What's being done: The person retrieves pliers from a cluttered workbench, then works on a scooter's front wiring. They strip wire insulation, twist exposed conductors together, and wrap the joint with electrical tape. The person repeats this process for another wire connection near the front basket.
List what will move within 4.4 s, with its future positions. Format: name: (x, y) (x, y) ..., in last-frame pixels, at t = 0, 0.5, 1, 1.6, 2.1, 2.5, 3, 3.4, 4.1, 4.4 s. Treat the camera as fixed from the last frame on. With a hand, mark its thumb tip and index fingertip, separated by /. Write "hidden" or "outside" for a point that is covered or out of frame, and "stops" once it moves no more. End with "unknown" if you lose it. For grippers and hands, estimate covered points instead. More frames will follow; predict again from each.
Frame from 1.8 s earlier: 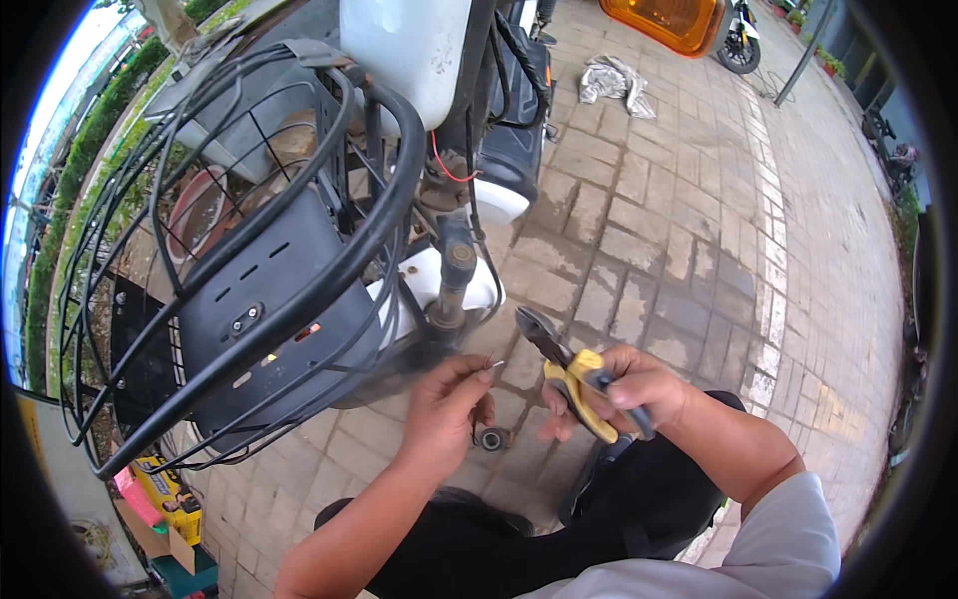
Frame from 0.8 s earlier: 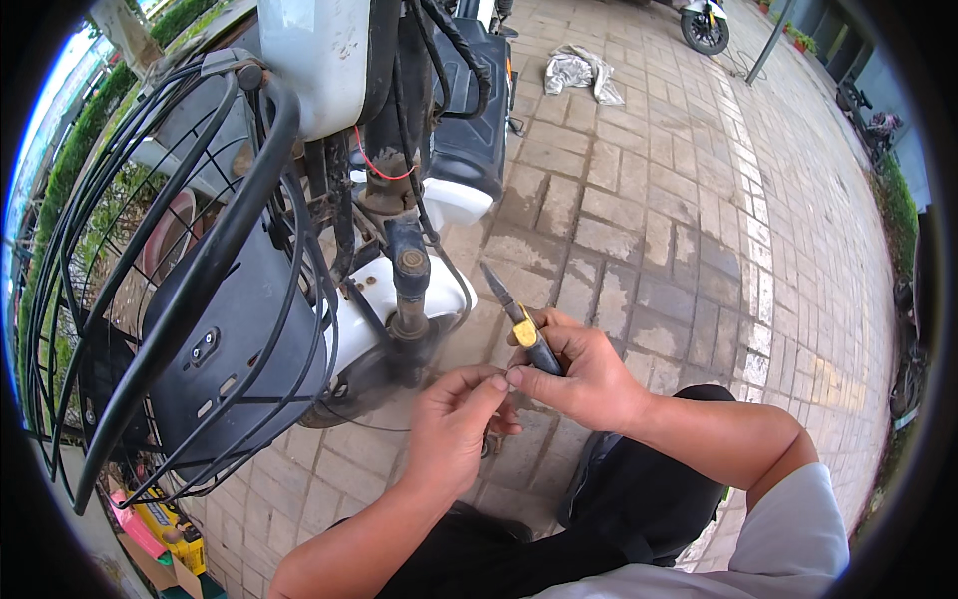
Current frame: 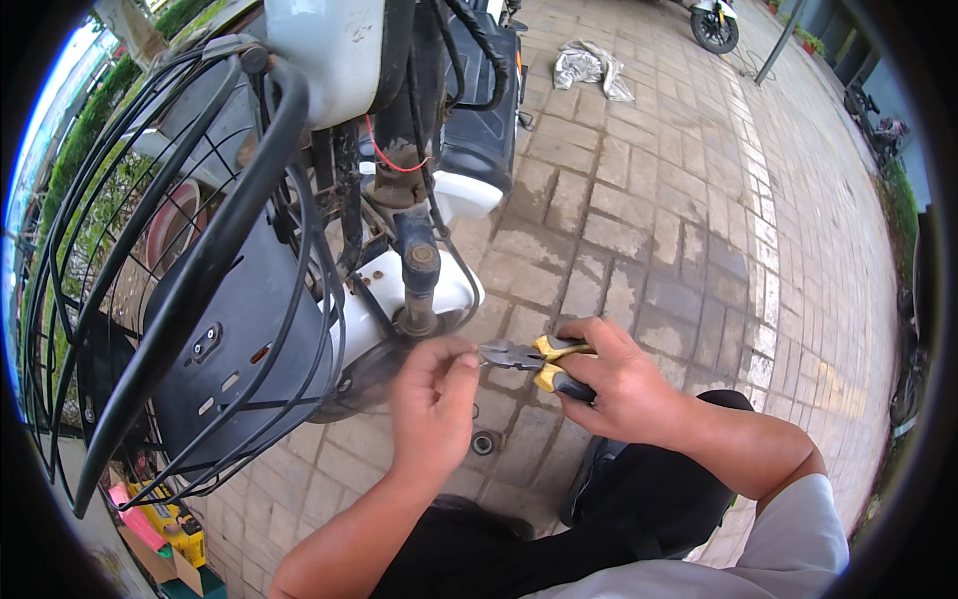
yellow and black pliers: (545, 362) (545, 361) (539, 382) (553, 372) (540, 365) (530, 366) (532, 366) (535, 372) (531, 388) (535, 367)
thin black wire: (474, 410) (479, 412) (472, 423) (471, 437) (473, 391) (475, 395) (481, 400) (484, 417) (477, 425) (490, 409)
left hand: (468, 355)/(470, 353) (477, 357)/(480, 354) (470, 367)/(479, 372) (462, 371)/(479, 370) (446, 349)/(453, 338) (450, 353)/(458, 342) (453, 356)/(462, 347) (459, 361)/(473, 367) (457, 349)/(467, 358) (466, 353)/(477, 351)
right hand: (567, 399)/(562, 372) (569, 398)/(564, 369) (564, 422)/(551, 405) (562, 416)/(535, 401) (561, 404)/(552, 375) (553, 408)/(544, 374) (555, 406)/(547, 374) (558, 411)/(553, 384) (537, 442)/(517, 428) (548, 411)/(537, 381)

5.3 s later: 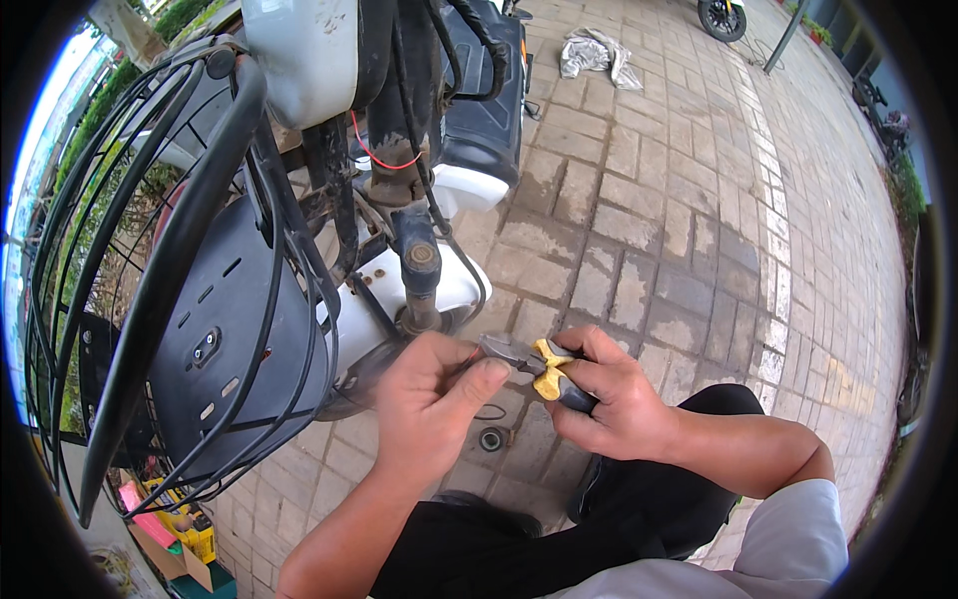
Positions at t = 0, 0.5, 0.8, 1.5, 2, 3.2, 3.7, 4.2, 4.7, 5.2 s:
yellow and black pliers: (548, 368) (548, 357) (549, 353) (582, 356) (581, 369) stops
thin black wire: (493, 410) (491, 417) (489, 418) (493, 397) (500, 367) (532, 278) (493, 315) (495, 310) (487, 296) (482, 292)
thin red wire: (373, 157) (373, 157) (373, 157) (373, 157) (373, 157) (382, 182) (385, 174) (391, 168) (384, 163) (386, 176)
left hand: (496, 367)/(483, 363) (500, 353)/(488, 350) (503, 348)/(489, 347) (472, 329)/(475, 315) (486, 283)/(474, 258) (413, 227)/(410, 207) (415, 233)/(424, 210) (417, 226)/(423, 209) (407, 219)/(419, 213) (398, 214)/(401, 204)
right hand: (553, 409)/(552, 382) (553, 399)/(552, 368) (552, 394)/(549, 365) (563, 357)/(566, 329) (500, 270)/(487, 283) (482, 196)/(479, 196) (461, 216)/(462, 201) (452, 213)/(454, 196) (459, 219)/(455, 197) (464, 229)/(452, 198)

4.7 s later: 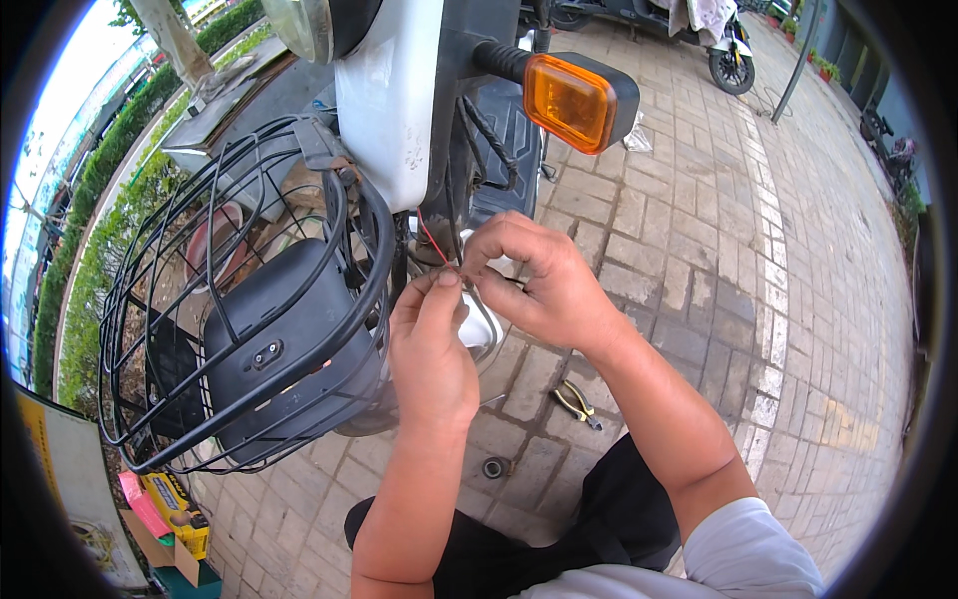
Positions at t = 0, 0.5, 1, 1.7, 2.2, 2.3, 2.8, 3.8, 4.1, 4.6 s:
thin black wire: (494, 332) (491, 330) (495, 347) (493, 349) (497, 358) (504, 360) (498, 360) (479, 397) stops
thin red wire: (433, 241) (434, 249) (433, 241) (440, 240) (434, 239) (434, 239) (434, 240) (448, 233) stops
left hand: (444, 277)/(451, 273) (437, 273)/(440, 266) (447, 273)/(452, 262) (458, 282)/(458, 270) (454, 276)/(461, 266) (452, 272)/(460, 265) (452, 268)/(466, 279) (462, 286)/(464, 267) (463, 286)/(471, 273) (474, 287)/(472, 266)
right hand: (478, 280)/(476, 265) (482, 287)/(474, 267) (472, 278)/(477, 268) (466, 265)/(464, 281) (472, 271)/(471, 281) (476, 283)/(473, 281) (501, 289)/(492, 271) (493, 254)/(497, 260) (514, 275)/(496, 258) (482, 262)/(483, 289)

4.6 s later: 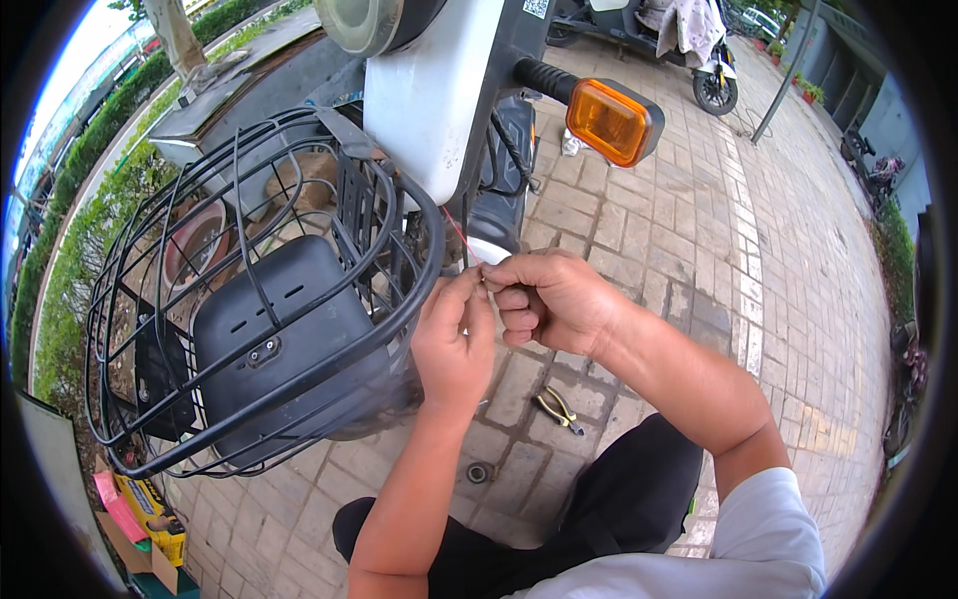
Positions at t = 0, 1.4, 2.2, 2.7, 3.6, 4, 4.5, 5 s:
thin black wire: (486, 400) hidden hidden hidden hidden hidden (498, 357) hidden
thin red wire: (455, 229) hidden (464, 244) (460, 238) (453, 223) (442, 233) (440, 240) (434, 256)
black electrical tape roll: hidden hidden hidden hidden hidden hidden (562, 322) (506, 275)
left hand: (480, 288)/(478, 268) (483, 288)/(485, 270) (485, 305)/(479, 283) (473, 302)/(473, 288) (475, 255)/(476, 265) (451, 268)/(455, 262) (458, 280)/(456, 267) (480, 309)/(470, 292)
right hand: (489, 264)/(489, 290) (486, 262)/(495, 281) (495, 274)/(501, 286) (509, 282)/(492, 268) (501, 444)/(498, 439) (485, 478)/(482, 473) (601, 333)/(578, 330) (535, 301)/(520, 283)

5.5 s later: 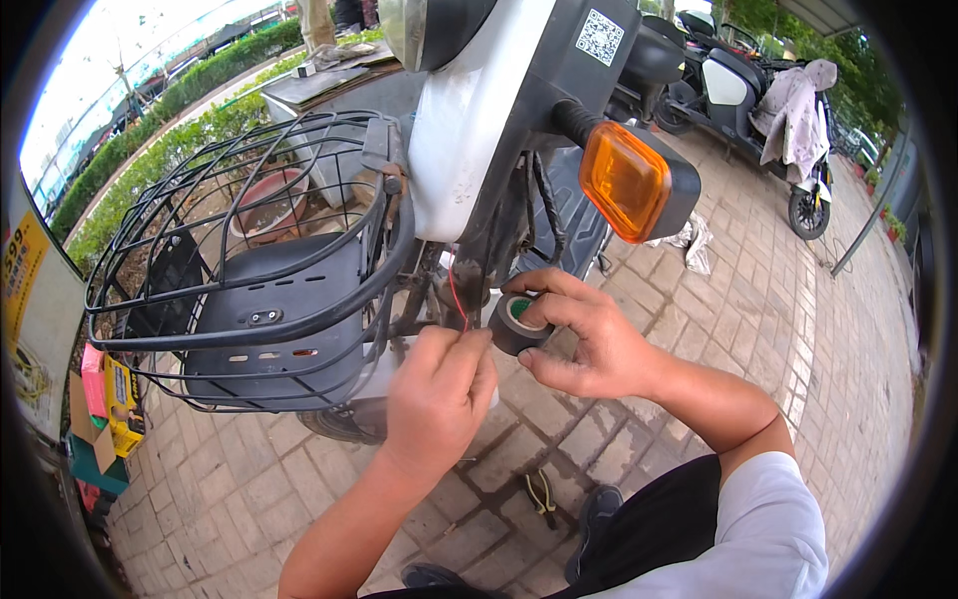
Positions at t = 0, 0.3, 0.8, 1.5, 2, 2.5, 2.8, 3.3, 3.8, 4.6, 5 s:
thin black wire: hidden hidden hidden (479, 422) (468, 422) (472, 431) (472, 429) (474, 427) (474, 434) (475, 450) (469, 453)
thin red wire: (455, 295) (441, 290) (455, 298) (454, 287) (455, 284) (457, 281) (461, 280) stops
black electrical tape roll: (518, 322) (518, 331) (523, 339) (519, 341) (497, 312) (490, 323) (493, 324) (488, 329) (492, 324) (498, 327) (504, 312)
left hand: (479, 353)/(484, 336) (471, 346)/(473, 335) (482, 355)/(485, 342) (473, 352)/(472, 351) (449, 341)/(446, 335) (451, 350)/(450, 313) (452, 350)/(452, 317) (451, 354)/(454, 318) (466, 354)/(467, 329) (468, 359)/(477, 349) (484, 360)/(485, 348)
right hand: (532, 358)/(525, 324) (535, 366)/(530, 338) (538, 371)/(531, 340) (545, 362)/(532, 349) (508, 334)/(505, 310) (503, 343)/(491, 317) (507, 345)/(497, 318) (507, 350)/(487, 326) (506, 345)/(495, 316) (501, 332)/(499, 327) (489, 321)/(486, 301)

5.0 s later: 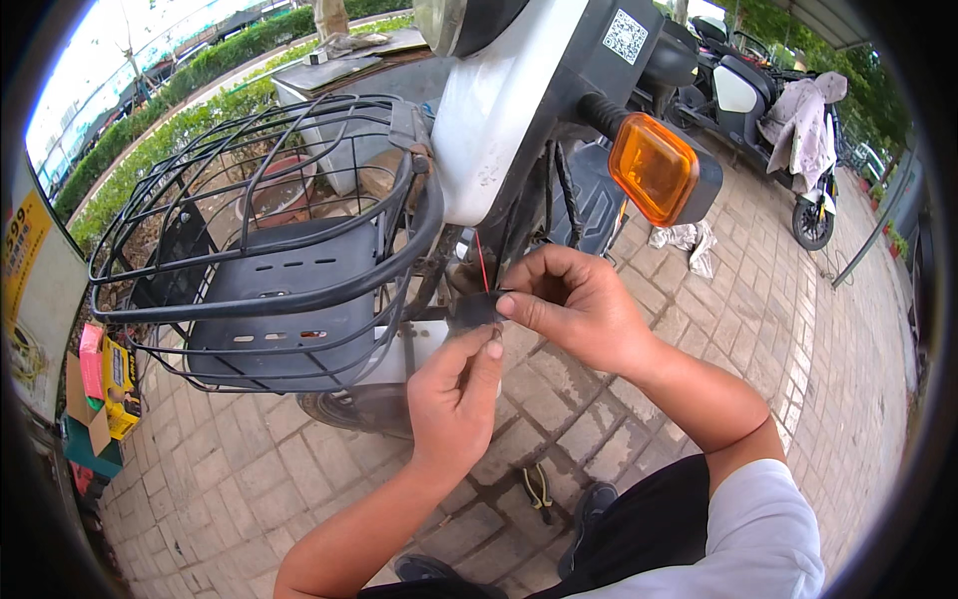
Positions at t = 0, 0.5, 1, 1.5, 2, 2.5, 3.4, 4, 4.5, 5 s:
thin black wire: (477, 439) (471, 442) (464, 447) (492, 418) (502, 416) (496, 412) (493, 406) (498, 407) (494, 416) (498, 415)
thin red wire: (481, 261) (483, 258) (480, 258) hidden hidden hidden hidden (482, 241) hidden hidden
black electrical tape roll: (516, 299) (529, 306) (535, 291) (518, 279) (531, 277) (532, 283) (522, 290) (526, 294) (497, 298) (520, 280)
left hand: (495, 346)/(496, 335) (477, 329)/(475, 317) (479, 321)/(483, 312) (472, 291)/(474, 284) (480, 276)/(476, 266) (479, 282)/(473, 274) (488, 284)/(478, 266) (477, 279)/(476, 266) (469, 281)/(479, 277) (472, 275)/(481, 277)
right hand: (503, 308)/(499, 288) (503, 321)/(507, 311) (503, 309)/(513, 278) (492, 270)/(491, 257) (498, 275)/(494, 267) (496, 276)/(491, 266) (527, 292)/(496, 272) (514, 293)/(485, 264) (504, 282)/(499, 261) (502, 281)/(506, 265)

